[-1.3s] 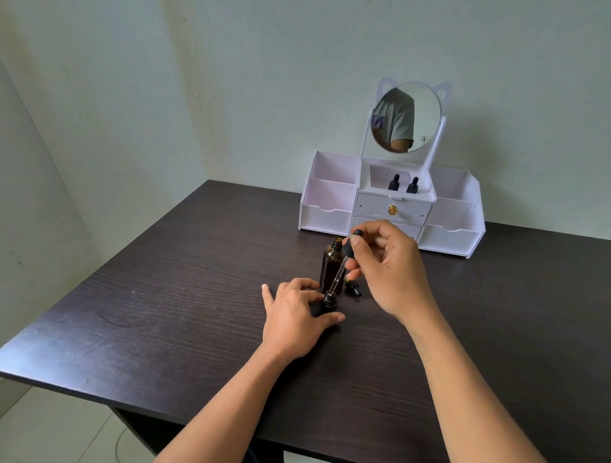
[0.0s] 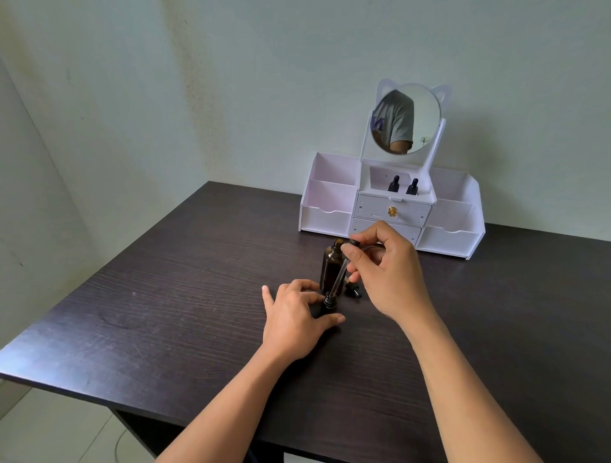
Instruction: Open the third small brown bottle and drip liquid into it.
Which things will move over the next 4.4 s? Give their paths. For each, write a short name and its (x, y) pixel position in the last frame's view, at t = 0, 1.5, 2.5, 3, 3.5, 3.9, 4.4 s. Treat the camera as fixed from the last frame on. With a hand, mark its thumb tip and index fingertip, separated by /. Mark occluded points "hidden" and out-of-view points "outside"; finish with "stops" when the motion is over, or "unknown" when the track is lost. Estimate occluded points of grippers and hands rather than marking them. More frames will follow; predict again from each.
large black dropper cap with glass pipette: (347, 255) (359, 205) (338, 242) stops
right hand: (345, 245)/(351, 242) (362, 193)/(365, 187) (340, 224)/(339, 226) (340, 227)/(337, 229) stops

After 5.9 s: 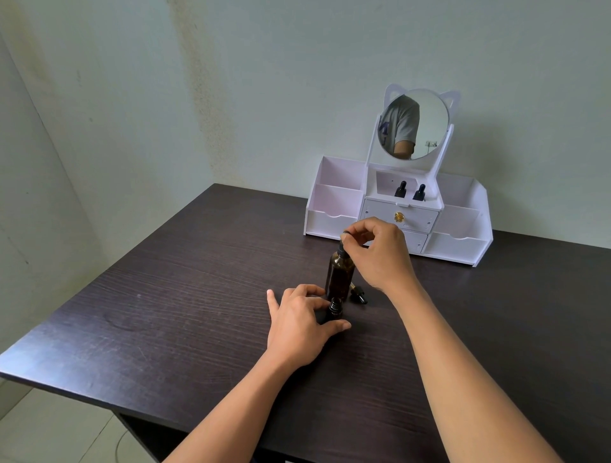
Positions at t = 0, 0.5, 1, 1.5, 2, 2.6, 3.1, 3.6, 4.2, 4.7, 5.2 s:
large black dropper cap with glass pipette: (343, 248) (344, 245) (375, 197) (372, 238) (360, 255) (356, 256) (355, 257) (354, 257) (351, 259) stops
right hand: (345, 234)/(344, 236) (343, 234)/(343, 234) (383, 181)/(387, 180) (377, 224)/(381, 222) (361, 241)/(365, 241) (359, 241)/(362, 242) (358, 242)/(361, 245) (357, 242)/(359, 245) (352, 247)/(355, 244) (347, 253)/(356, 247) (348, 253)/(356, 252)

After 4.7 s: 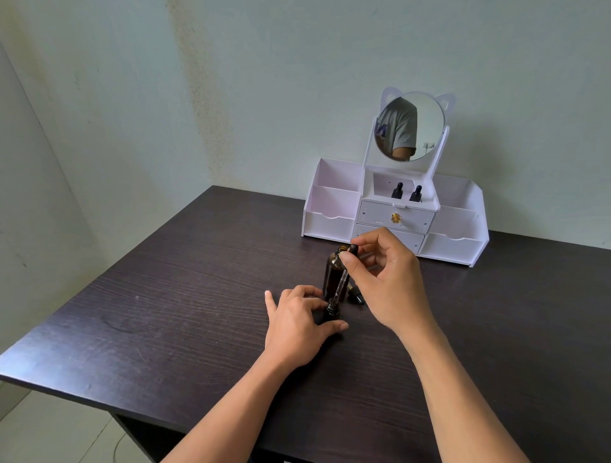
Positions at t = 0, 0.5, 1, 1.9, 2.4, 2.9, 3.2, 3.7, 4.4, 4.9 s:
large black dropper cap with glass pipette: (347, 262) (349, 263) (374, 219) (342, 242) (340, 247) stops
right hand: (343, 254)/(353, 248) (344, 255)/(352, 253) (373, 213)/(385, 206) (343, 230)/(343, 227) (342, 234)/(341, 234) stops

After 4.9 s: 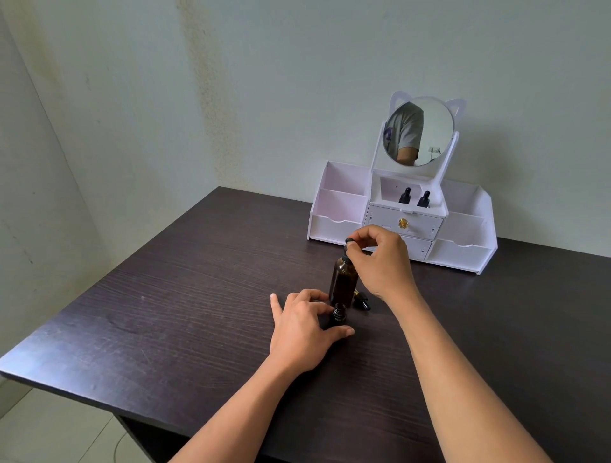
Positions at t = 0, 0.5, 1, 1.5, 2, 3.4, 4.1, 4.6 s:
large black dropper cap with glass pipette: (347, 253) (346, 250) (386, 196) (381, 244) (365, 258) (355, 263) stops
right hand: (348, 242)/(346, 241) (347, 239)/(347, 239) (398, 179)/(400, 179) (390, 229)/(385, 226) (371, 246)/(367, 244) (354, 255)/(361, 239) (352, 259)/(356, 249) (357, 254)/(364, 241)

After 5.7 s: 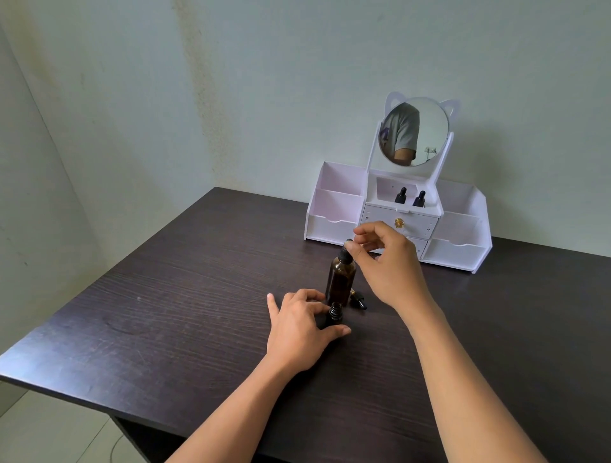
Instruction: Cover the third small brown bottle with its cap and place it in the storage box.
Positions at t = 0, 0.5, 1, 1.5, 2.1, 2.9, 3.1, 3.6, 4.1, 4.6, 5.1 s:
small black dropper cap with glass pipette: (356, 300) (357, 296) (383, 277) (351, 290) (338, 303) stops
right hand: (350, 241)/(353, 231) (351, 296)/(359, 282) (382, 277)/(376, 267) (353, 291)/(344, 279) (327, 304)/(332, 286) (336, 301)/(333, 275) (338, 302)/(335, 273) (332, 308)/(330, 285) (343, 307)/(329, 270) (338, 305)/(330, 282) (331, 307)/(337, 292)

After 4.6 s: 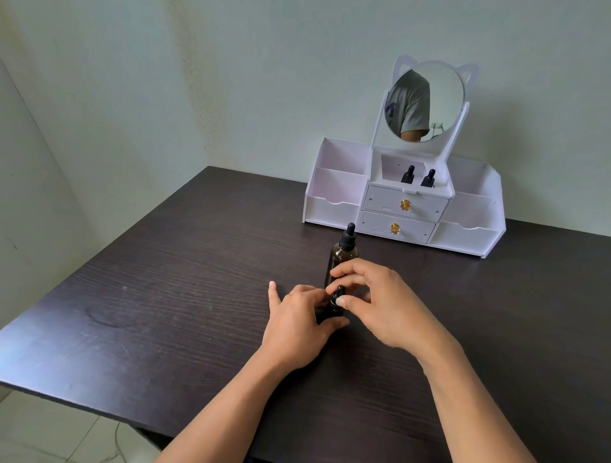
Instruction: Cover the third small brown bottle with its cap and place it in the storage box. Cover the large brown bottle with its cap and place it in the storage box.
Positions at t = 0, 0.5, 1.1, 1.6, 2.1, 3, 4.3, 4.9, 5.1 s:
small black dropper cap with glass pipette: (337, 298) (336, 296) (344, 302) (404, 258) (458, 146) (401, 154) (388, 172) stops
small brown glass bottle: (328, 313) (327, 314) (335, 318) (393, 283) (443, 177) (394, 170) (386, 180) stops
left hand: (345, 310)/(339, 294) (343, 310)/(341, 291) (351, 318)/(337, 290) (349, 312)/(307, 256) (355, 281)/(331, 260) (352, 280)/(331, 258) (350, 279)/(327, 253) (352, 283)/(331, 258) (352, 283)/(331, 256)
right hand: (338, 297)/(329, 273) (330, 300)/(337, 284) (341, 302)/(343, 296) (404, 245)/(404, 240) (460, 132)/(459, 128) (401, 146)/(401, 144) (394, 128)/(399, 132) (346, 242)/(348, 213) (352, 241)/(349, 207)

